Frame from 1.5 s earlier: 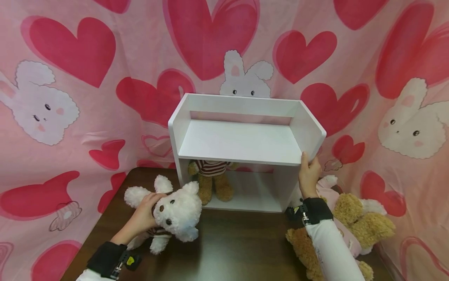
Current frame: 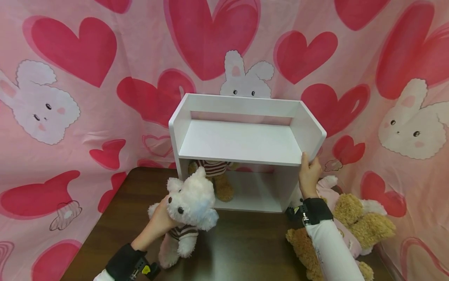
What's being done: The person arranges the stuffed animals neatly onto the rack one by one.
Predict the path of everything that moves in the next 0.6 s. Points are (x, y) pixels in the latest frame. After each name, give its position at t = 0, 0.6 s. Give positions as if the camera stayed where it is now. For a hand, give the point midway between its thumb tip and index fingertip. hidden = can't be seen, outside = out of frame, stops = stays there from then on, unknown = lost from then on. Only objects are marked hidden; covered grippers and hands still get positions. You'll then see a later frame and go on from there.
white teddy bear in striped shirt: (182, 219) (196, 216)

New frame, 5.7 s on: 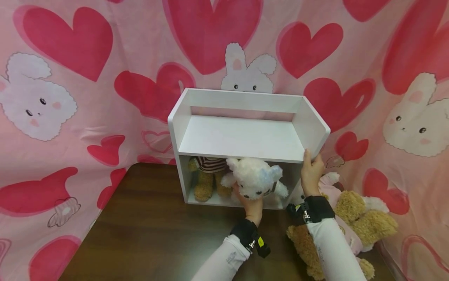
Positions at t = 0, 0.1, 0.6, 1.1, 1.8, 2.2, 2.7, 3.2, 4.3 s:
white teddy bear in striped shirt: (253, 184) (253, 184) (254, 182) (256, 179) (258, 176) (258, 175) stops
left hand: (238, 177) (240, 177) (247, 173) unknown

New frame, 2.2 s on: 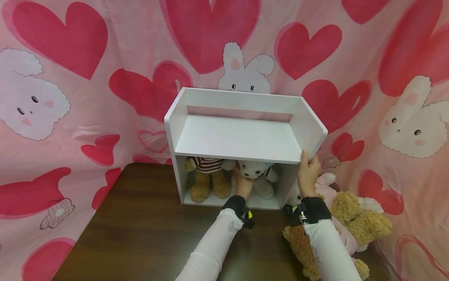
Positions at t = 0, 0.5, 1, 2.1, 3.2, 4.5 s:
left hand: (247, 166) (247, 169) (245, 167) (247, 169) (250, 182) (243, 208)

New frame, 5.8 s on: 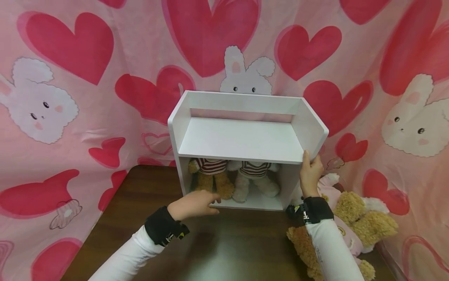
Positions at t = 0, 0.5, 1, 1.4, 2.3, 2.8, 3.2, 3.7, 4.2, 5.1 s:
left hand: (219, 211) (208, 204) (195, 198) (186, 190) (171, 172) (166, 160) (165, 154) (168, 152) (174, 152) (179, 148)

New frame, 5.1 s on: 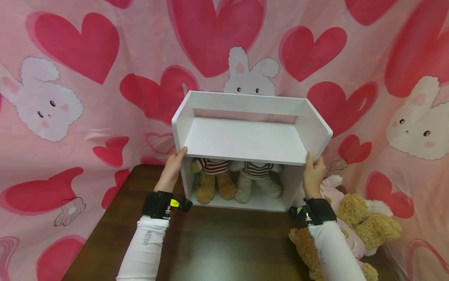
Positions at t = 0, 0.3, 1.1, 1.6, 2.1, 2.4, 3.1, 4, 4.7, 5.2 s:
right hand: (313, 152) (313, 153) (310, 154) (313, 157) (314, 160) (313, 165) (320, 181) (333, 206) (338, 221) (337, 234)

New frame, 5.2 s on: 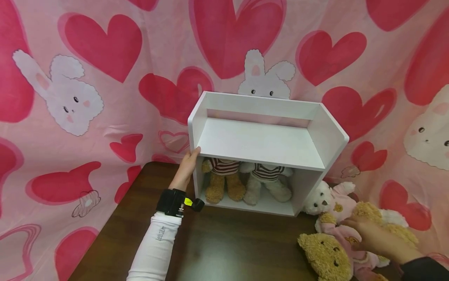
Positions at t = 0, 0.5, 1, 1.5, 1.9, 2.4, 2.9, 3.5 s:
right hand: (349, 241) (348, 253) (346, 256) (341, 258) stops

